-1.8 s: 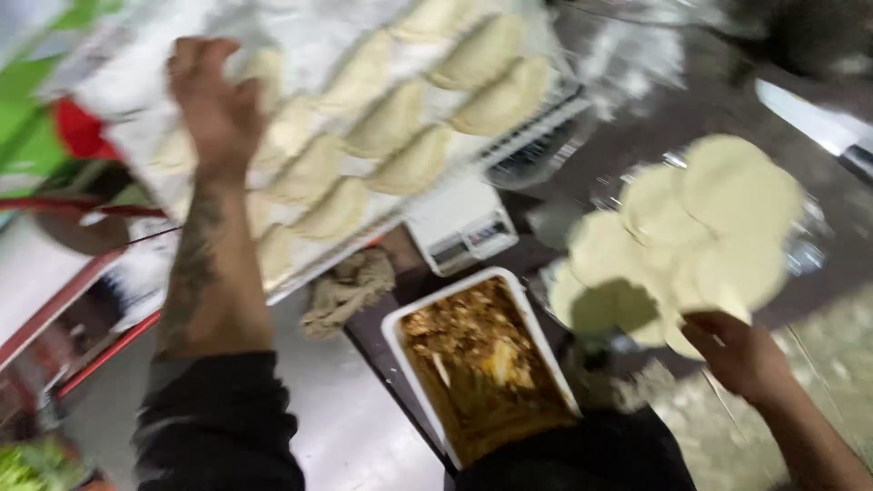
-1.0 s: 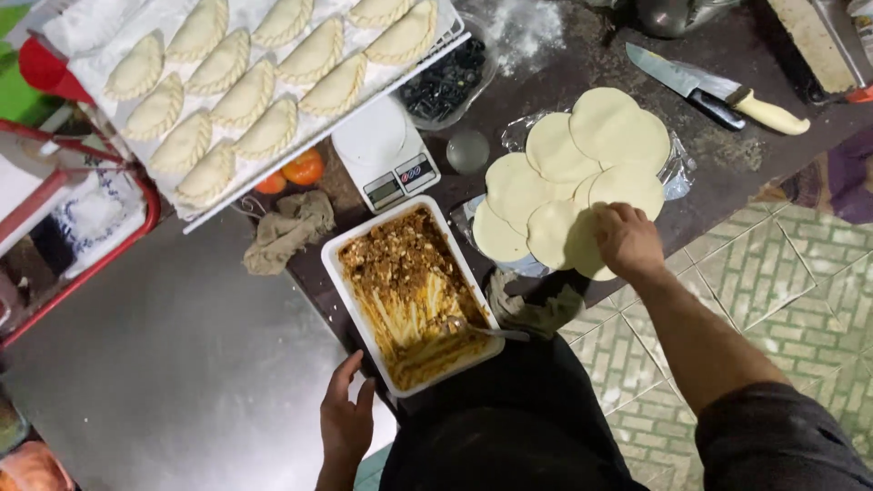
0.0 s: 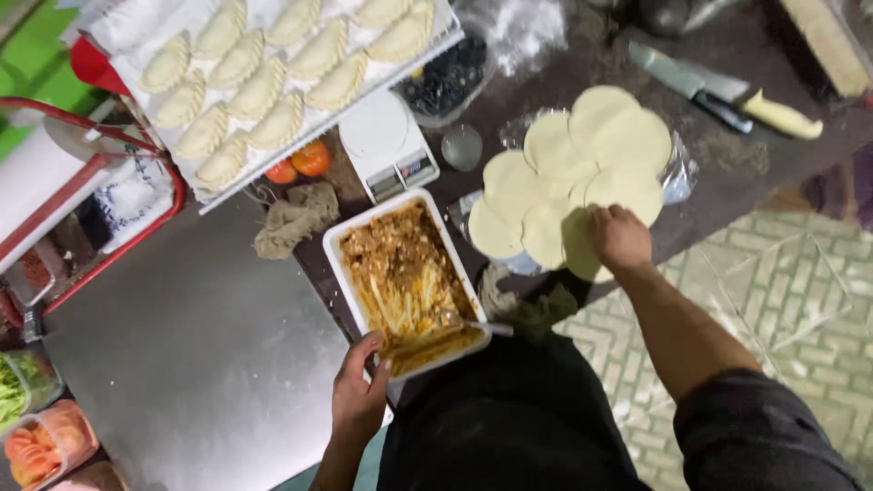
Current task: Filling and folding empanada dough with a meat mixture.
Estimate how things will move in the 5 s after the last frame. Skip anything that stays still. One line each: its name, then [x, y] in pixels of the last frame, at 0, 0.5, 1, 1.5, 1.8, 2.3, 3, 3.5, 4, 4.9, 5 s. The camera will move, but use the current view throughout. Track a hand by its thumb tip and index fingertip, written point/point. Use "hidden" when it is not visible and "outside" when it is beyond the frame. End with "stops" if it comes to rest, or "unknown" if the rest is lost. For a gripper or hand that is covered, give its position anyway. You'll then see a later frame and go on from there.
empanada dough disc: [625, 195] [645, 190] [456, 241] [362, 283] [331, 333] [230, 391] [338, 395] [341, 393] [324, 382] [318, 404] [321, 404]
metal spoon: [471, 323] [471, 323] [471, 323] [471, 323] [462, 324] [451, 324] [460, 332] [420, 349] [373, 370] [422, 303] [430, 322]
left hand: [386, 365]/[374, 336] [425, 325]/[417, 301] [435, 245]/[465, 215] [334, 269]/[378, 234] [321, 315]/[367, 256] [226, 366]/[241, 325] [331, 372]/[358, 349] [332, 369]/[359, 350] [319, 352]/[345, 329] [310, 382]/[337, 359] [314, 379]/[335, 363]
right hand: [594, 224]/[595, 221] [667, 196]/[667, 198] [489, 178]/[484, 155] [435, 226]/[438, 182] [403, 389]/[383, 307] [466, 335]/[462, 301] [474, 344]/[479, 337] [432, 353]/[440, 353] [397, 388]/[397, 383] [436, 319]/[446, 319] [455, 329]/[458, 328]

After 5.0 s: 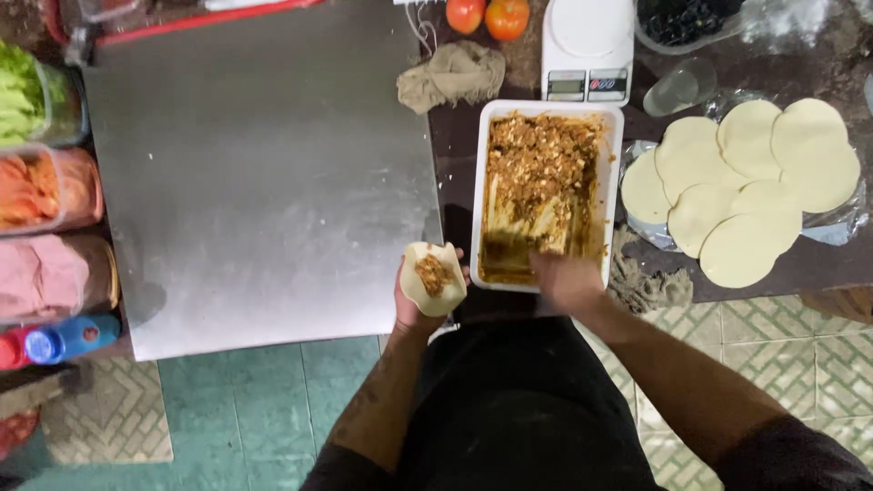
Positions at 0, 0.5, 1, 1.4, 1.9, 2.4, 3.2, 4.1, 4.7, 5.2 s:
empanada dough disc: [432, 278] [435, 277] [437, 277] [451, 265] [465, 253] [459, 251] [448, 255] [580, 282] [727, 349] [706, 341]
metal spoon: [527, 250] [543, 227] [506, 273] [497, 258] [487, 274] [477, 227] [480, 284] hidden hidden hidden
left hand: [404, 255]/[437, 247] [409, 252]/[445, 247] [411, 252]/[447, 247] [427, 244]/[458, 227] [431, 230]/[467, 213] [422, 229]/[473, 215] [411, 232]/[452, 218] [661, 332]/[612, 251] [768, 423]/[761, 309] [721, 432]/[722, 301]
right hand: [556, 266]/[556, 266] [560, 270]/[561, 272] [534, 285]/[532, 289] [536, 295]/[532, 293] [519, 298]/[517, 286] [514, 273]/[510, 272] [507, 309]/[504, 298] [660, 337]/[689, 315] [799, 469]/[789, 400] [753, 410]/[744, 339]

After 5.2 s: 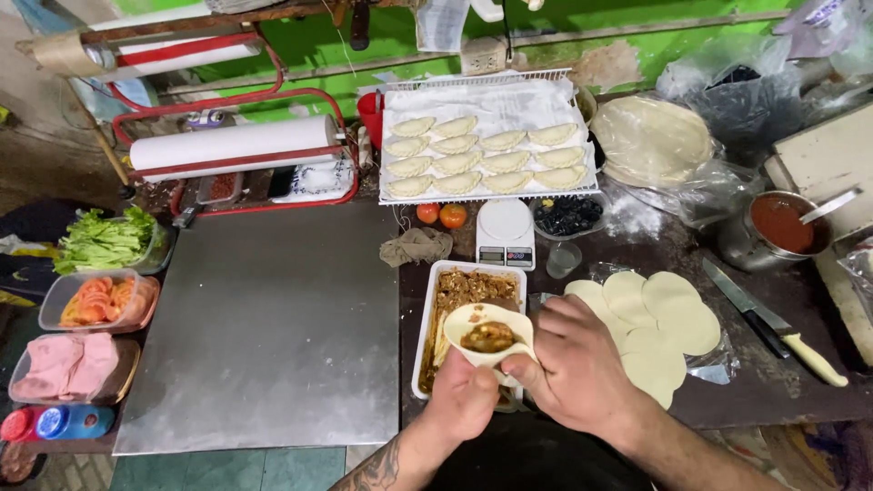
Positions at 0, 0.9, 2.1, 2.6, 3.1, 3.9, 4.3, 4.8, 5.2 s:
empanada dough disc: [488, 336] [514, 373] [509, 325] [484, 313] [482, 307] [478, 316] [476, 320] [477, 329] [484, 337]
left hand: [485, 373]/[510, 328] [501, 396]/[515, 365] [494, 351]/[493, 296] [489, 350]/[477, 285] [488, 345]/[457, 284] [511, 366]/[473, 303] [511, 373]/[480, 309] [510, 384]/[481, 312] [508, 392]/[486, 316]
right hand: [503, 364]/[519, 346] [501, 391]/[528, 363] [524, 334]/[525, 285] [542, 279]/[521, 291] [524, 339]/[529, 289] [526, 370]/[535, 352] [524, 373]/[526, 363] [521, 377]/[524, 367] [533, 394]/[533, 381]

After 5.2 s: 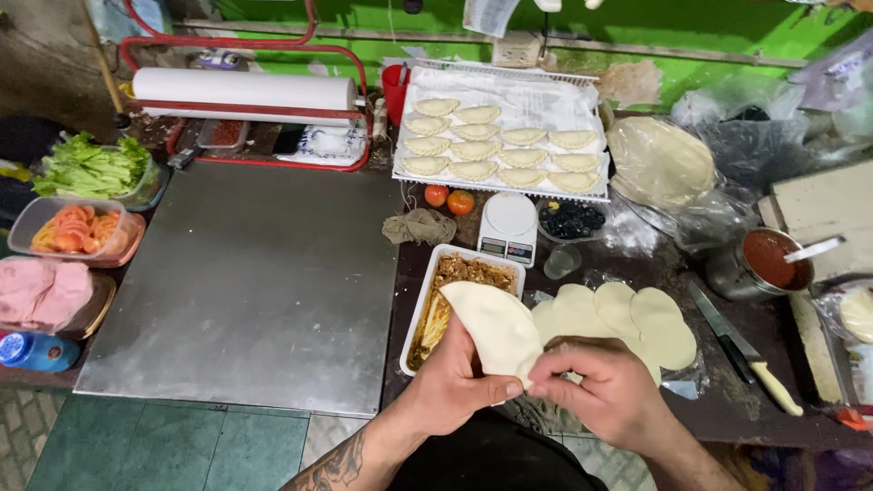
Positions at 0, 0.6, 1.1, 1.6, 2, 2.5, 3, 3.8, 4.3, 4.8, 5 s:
empanada dough disc: [496, 329] [502, 345] [502, 347] [505, 350] [514, 358] [509, 355] [509, 358] [517, 377] [514, 394] [487, 398] [486, 387]
left hand: [519, 384]/[501, 308] [524, 403]/[512, 331] [521, 398]/[511, 332] [519, 400]/[509, 328] [526, 402]/[520, 343] [522, 389]/[511, 346] [518, 390]/[518, 343] [521, 419]/[514, 366] [507, 427]/[508, 386] [468, 405]/[468, 384] [466, 398]/[453, 381]
right hand: [537, 390]/[538, 378] [537, 397]/[538, 387] [533, 397]/[536, 386] [536, 399]/[536, 386] [544, 409]/[541, 384] [542, 392]/[551, 373] [538, 406]/[540, 380] [526, 408]/[533, 394] [519, 422]/[524, 404] [484, 414]/[492, 394] [478, 388]/[501, 370]

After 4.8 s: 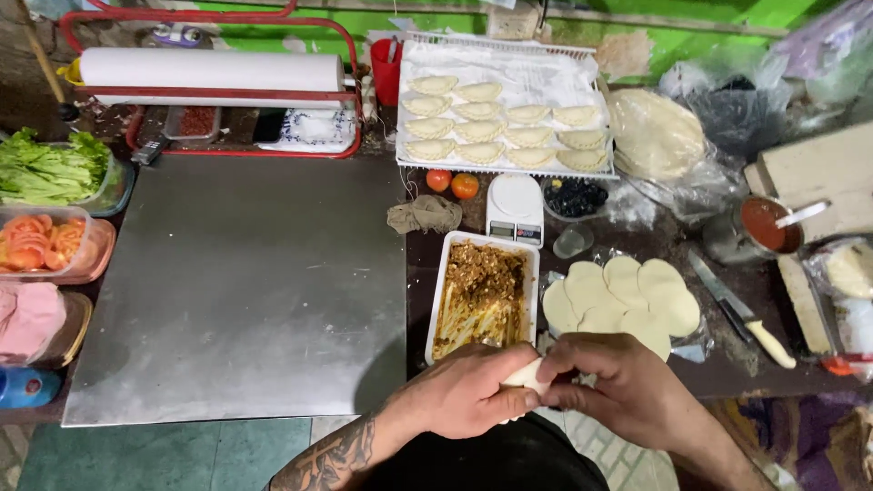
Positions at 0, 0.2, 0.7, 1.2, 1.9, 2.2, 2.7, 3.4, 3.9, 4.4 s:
empanada dough disc: [527, 378] [521, 366] [498, 361] [480, 280] [496, 128] [481, 126] [481, 126] hidden hidden hidden
empanada dough disc: [642, 338] [642, 338] [642, 338] [642, 338] [642, 338] [642, 338] [629, 338] [591, 295] [528, 230] [498, 218]
left hand: [540, 394]/[529, 371] [526, 384]/[507, 368] [515, 354]/[503, 323] [501, 206]/[484, 198] [331, 428]/[313, 430] [366, 382]/[350, 361] [427, 324]/[421, 310] [489, 337]/[500, 337] [459, 256]/[516, 256] [450, 247]/[494, 240]
right hand: [545, 398]/[549, 377] [530, 372]/[550, 352] [516, 345]/[517, 339] [514, 240]/[503, 225] [513, 111]/[518, 108] [575, 137]/[582, 132] [618, 346]/[625, 336] [575, 352]/[568, 351] [547, 256]/[558, 247] [471, 327]/[488, 263]

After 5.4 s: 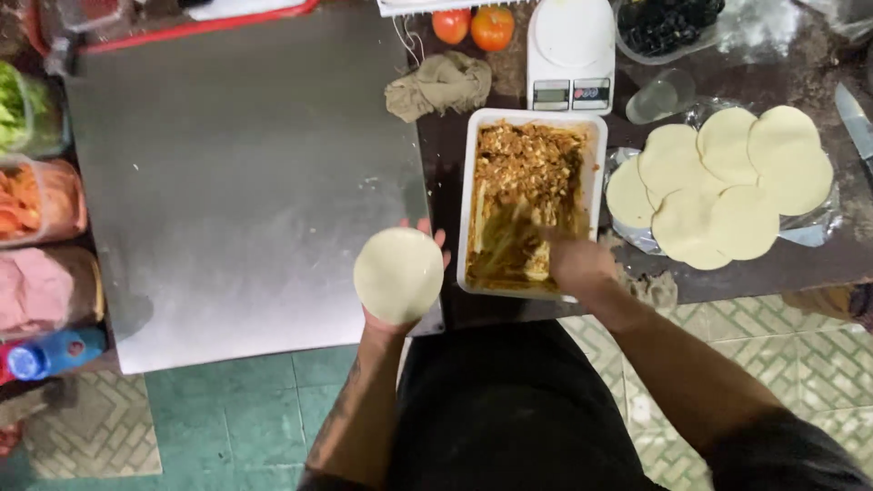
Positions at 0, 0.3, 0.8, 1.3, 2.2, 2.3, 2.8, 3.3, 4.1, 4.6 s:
empanada dough disc: [398, 276] [410, 290] [422, 284] [425, 287] [457, 263] [455, 253] [418, 279] [431, 286] [433, 284] [456, 277]
metal spoon: [533, 228] [520, 248] [551, 241] [499, 285] [482, 285] [478, 276] [507, 260] [494, 276] [500, 282] [500, 295]
left hand: [369, 251]/[399, 223] [384, 265]/[420, 251] [389, 264]/[434, 259] [395, 259]/[443, 256] [420, 233]/[462, 217] [420, 234]/[462, 220] [389, 250]/[431, 243] [403, 265]/[440, 261] [404, 256]/[444, 250] [424, 234]/[467, 221]
right hand: [566, 259]/[553, 232] [554, 250]/[551, 234] [563, 271]/[568, 262] [523, 292]/[515, 286] [513, 322]/[501, 290] [511, 319]/[499, 291] [536, 272]/[522, 255] [520, 288]/[516, 282] [538, 294]/[529, 290] [547, 330]/[534, 296]

